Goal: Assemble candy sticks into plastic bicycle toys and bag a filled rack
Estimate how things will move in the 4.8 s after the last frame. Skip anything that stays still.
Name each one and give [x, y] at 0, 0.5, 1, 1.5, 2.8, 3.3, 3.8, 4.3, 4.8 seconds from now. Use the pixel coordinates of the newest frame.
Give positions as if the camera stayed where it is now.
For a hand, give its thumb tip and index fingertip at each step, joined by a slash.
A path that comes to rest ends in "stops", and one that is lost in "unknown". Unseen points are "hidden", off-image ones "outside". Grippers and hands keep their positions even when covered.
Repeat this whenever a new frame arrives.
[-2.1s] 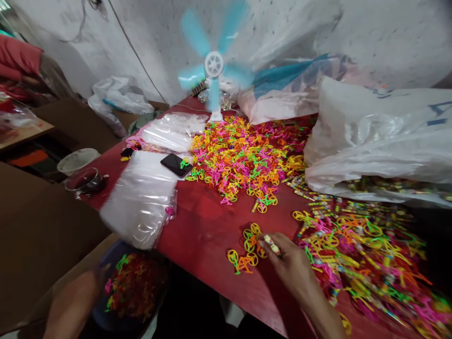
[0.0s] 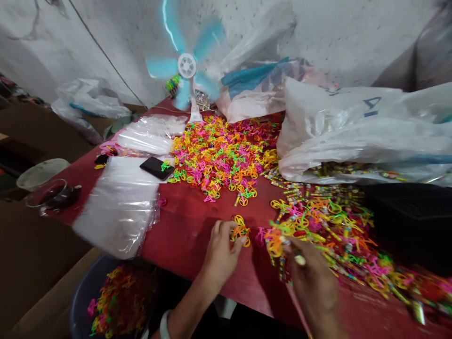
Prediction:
orange and yellow toy bicycle: [237, 235] [227, 233] [228, 239] [225, 238] hidden hidden hidden hidden hidden
green toy bicycle with yellow wheels: [241, 227] [241, 227] [241, 227] [241, 227] hidden [259, 204] stops
orange and green toy bicycle: hidden hidden hidden hidden [220, 227] [226, 234] [227, 236] [227, 236] [230, 236]
wrapped candy stick: [299, 260] [252, 243] [237, 242] [230, 249] hidden hidden hidden hidden hidden
wrapped candy stick: hidden hidden hidden hidden hidden [235, 236] [234, 238] [233, 240] [233, 246]
left hand: [242, 240]/[241, 232] [229, 232]/[228, 229] [231, 236]/[231, 242] [222, 238]/[220, 247] [221, 226]/[218, 226] [225, 231]/[224, 237] [225, 232]/[223, 241] [224, 234]/[223, 243] [225, 237]/[225, 245]
right hand: [285, 249]/[279, 238] [241, 242]/[241, 235] [236, 243]/[235, 245] [230, 249]/[229, 254] unknown

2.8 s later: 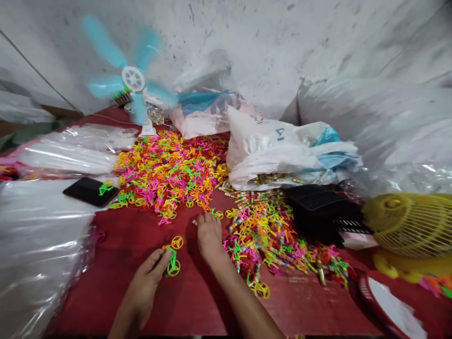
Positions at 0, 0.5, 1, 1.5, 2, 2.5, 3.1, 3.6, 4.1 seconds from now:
green toy bicycle with yellow wheels: hidden [213, 220] [213, 220] [213, 220] [213, 220] [198, 227] [182, 234] [185, 234] [187, 235]
orange and green toy bicycle: [174, 255] [180, 263] [182, 263] [182, 265] [186, 262] hidden hidden hidden hidden
wrapped candy stick: hidden [191, 262] [190, 263] [189, 267] [189, 274] hidden hidden hidden hidden
left hand: [174, 255]/[173, 254] [179, 259]/[179, 266] [179, 260]/[178, 271] [178, 263]/[178, 274] [181, 265]/[181, 275] [216, 223]/[221, 215] [173, 238]/[182, 228] [173, 243]/[183, 223] [180, 243]/[188, 227]

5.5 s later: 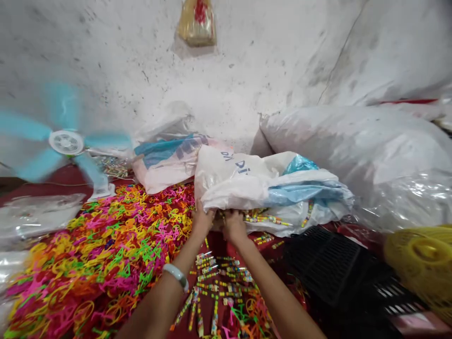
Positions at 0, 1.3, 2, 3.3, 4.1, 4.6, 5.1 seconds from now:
white plastic sack of candy sticks: [268, 188] [259, 198] stops
right hand: [226, 224]/[225, 209] [216, 239]/[217, 227] [192, 309]/[195, 270] outside outside outside unknown

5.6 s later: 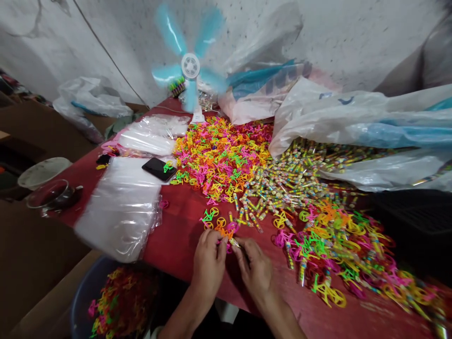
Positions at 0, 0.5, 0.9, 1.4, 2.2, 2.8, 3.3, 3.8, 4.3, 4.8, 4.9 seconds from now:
orange toy bicycle with pink wheels: [230, 237] [231, 240] [236, 248] hidden hidden hidden hidden hidden hidden hidden hidden
wrapped candy stick: [237, 244] [237, 246] [244, 250] hidden hidden hidden hidden hidden hidden hidden hidden
green and yellow toy bicycle: [210, 218] [210, 218] [210, 218] [210, 218] [227, 237] [227, 236] [228, 237] [310, 238] hidden hidden hidden
wrapped candy stick: hidden hidden hidden hidden [239, 242] [239, 243] [238, 244] [335, 251] hidden hidden hidden
left hand: [222, 237]/[226, 242] [223, 242]/[228, 248] [229, 247]/[231, 254] [206, 214]/[205, 214] [226, 235]/[226, 237] [224, 236]/[227, 241] [223, 237]/[226, 244] [219, 225]/[218, 221] [211, 236]/[213, 236] [145, 256]/[144, 266] [182, 243]/[185, 247]
right hand: [237, 247]/[231, 242] [240, 247]/[233, 243] [243, 250]/[233, 248] [324, 239]/[329, 230] [244, 244]/[238, 241] [243, 247]/[234, 239] [242, 247]/[234, 242] [320, 249]/[320, 237] [230, 228]/[226, 227] [230, 204]/[227, 199] [229, 205]/[226, 205]

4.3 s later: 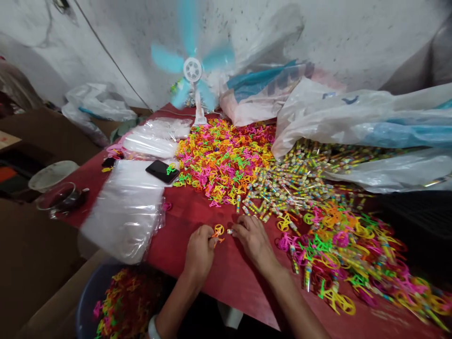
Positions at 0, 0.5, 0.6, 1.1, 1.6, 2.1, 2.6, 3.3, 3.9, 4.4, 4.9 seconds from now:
pink plastic bicycle piece: hidden hidden hidden [212, 203] [212, 203] [226, 209] hidden hidden hidden hidden hidden
wrapped candy stick: [231, 232] [237, 231] [239, 231] [247, 231] [219, 206] [232, 217] [236, 225] [243, 241] [250, 242] [236, 242] [230, 250]
yellow-green toy bicycle with red wheels: hidden hidden hidden hidden hidden hidden hidden [215, 226] [231, 231] [224, 241] [223, 242]
yellow and green toy bicycle: hidden hidden hidden hidden hidden hidden hidden [232, 234] [242, 227] stops
left hand: [213, 238]/[215, 239] [147, 259]/[147, 269] [184, 245]/[187, 250] [228, 233]/[233, 230] [149, 260]/[146, 263] [219, 216]/[221, 203] [149, 273]/[159, 268] [222, 227]/[218, 223] [229, 241]/[228, 231] [225, 239]/[226, 239] [223, 242]/[221, 248]
right hand: [233, 230]/[228, 229] [232, 206]/[229, 201] [231, 207]/[228, 207] [238, 230]/[236, 236] [223, 207]/[218, 204] [234, 217]/[229, 208] [229, 204]/[227, 197] [237, 236]/[236, 236] [237, 238]/[238, 241] [236, 246]/[233, 240] [231, 252]/[224, 251]

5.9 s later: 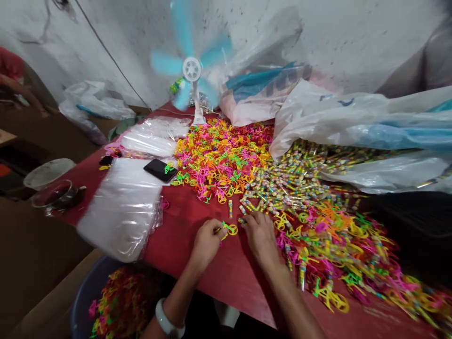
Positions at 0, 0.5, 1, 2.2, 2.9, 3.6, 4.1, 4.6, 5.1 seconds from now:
wrapped candy stick: [242, 221] [236, 239] [239, 241] hidden hidden hidden hidden hidden hidden
pink toy bicycle with yellow wheel: hidden hidden hidden [202, 215] [202, 224] [206, 234] [200, 228] [206, 242] [184, 245]
wrapped candy stick: hidden hidden hidden hidden [233, 210] [231, 211] [225, 238] [224, 230] [213, 234]
orange and red toy bicycle: hidden hidden hidden [200, 204] [197, 213] [198, 217] stops
left hand: [227, 230]/[225, 235] [227, 229]/[226, 235] [227, 232]/[225, 237] [200, 215]/[199, 208] [201, 223]/[200, 218] [206, 233]/[206, 217] [202, 230]/[200, 232] [205, 242]/[204, 242] [189, 244]/[186, 248]
right hand: [244, 221]/[241, 219] [235, 240]/[232, 238] [236, 240]/[233, 240] [230, 214]/[229, 209] [240, 215]/[238, 215] [233, 220]/[232, 216] [230, 240]/[228, 240] [227, 233]/[223, 233] [212, 239]/[213, 240]

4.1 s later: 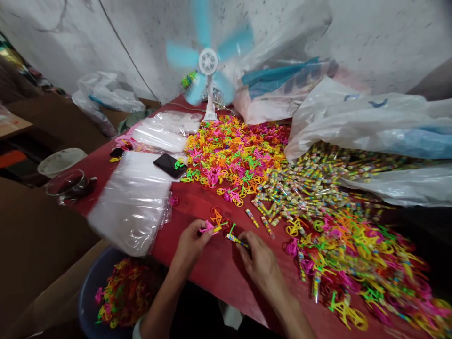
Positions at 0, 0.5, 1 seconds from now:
pink toy bicycle with yellow wheel: [210, 228] [217, 243] [194, 244]
wrapped candy stick: [236, 240] [235, 232] [225, 235]
left hand: [213, 230]/[211, 232] [217, 243]/[214, 243] [200, 244]/[196, 247]
right hand: [242, 243]/[239, 243] [239, 236]/[234, 235] [225, 241]/[224, 241]

